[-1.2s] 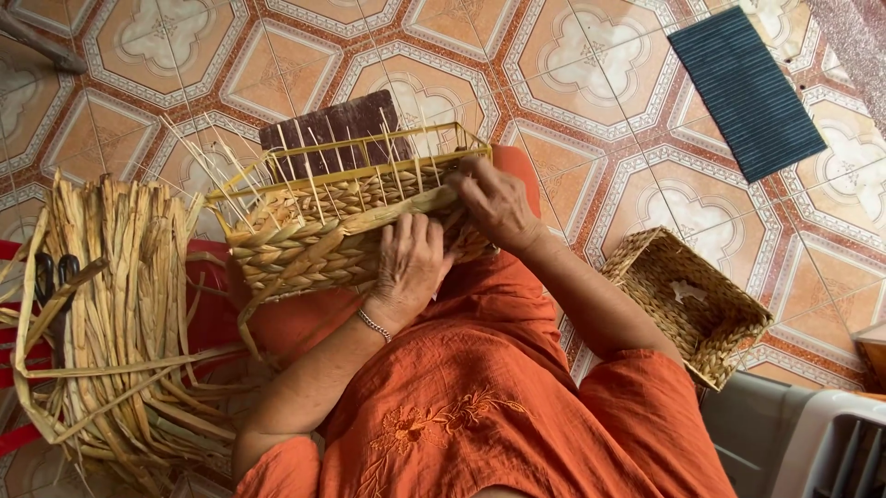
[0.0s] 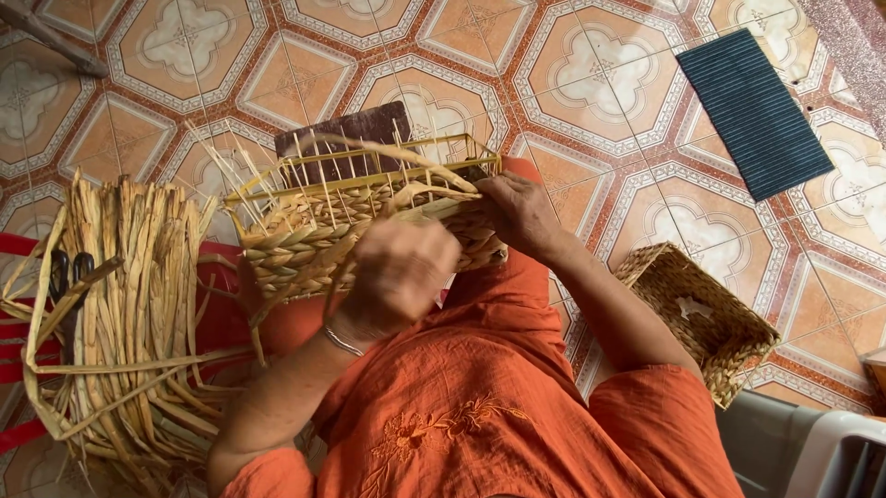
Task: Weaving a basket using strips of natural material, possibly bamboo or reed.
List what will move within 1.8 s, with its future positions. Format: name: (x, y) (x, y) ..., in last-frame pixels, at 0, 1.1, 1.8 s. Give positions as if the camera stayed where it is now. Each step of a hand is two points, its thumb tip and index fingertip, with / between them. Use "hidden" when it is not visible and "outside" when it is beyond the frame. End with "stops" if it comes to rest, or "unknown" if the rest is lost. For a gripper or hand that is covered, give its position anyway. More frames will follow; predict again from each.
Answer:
long dried reed weaving strip: (325, 263) (413, 307) (413, 311)
shorter dried reed weaving strip: (401, 155) (421, 191) (386, 215)
left hand: (449, 246)/(453, 243) (407, 213)/(398, 171) (342, 234)/(324, 238)
right hand: (480, 196)/(479, 189) (462, 211)/(462, 201) (458, 182)/(464, 186)

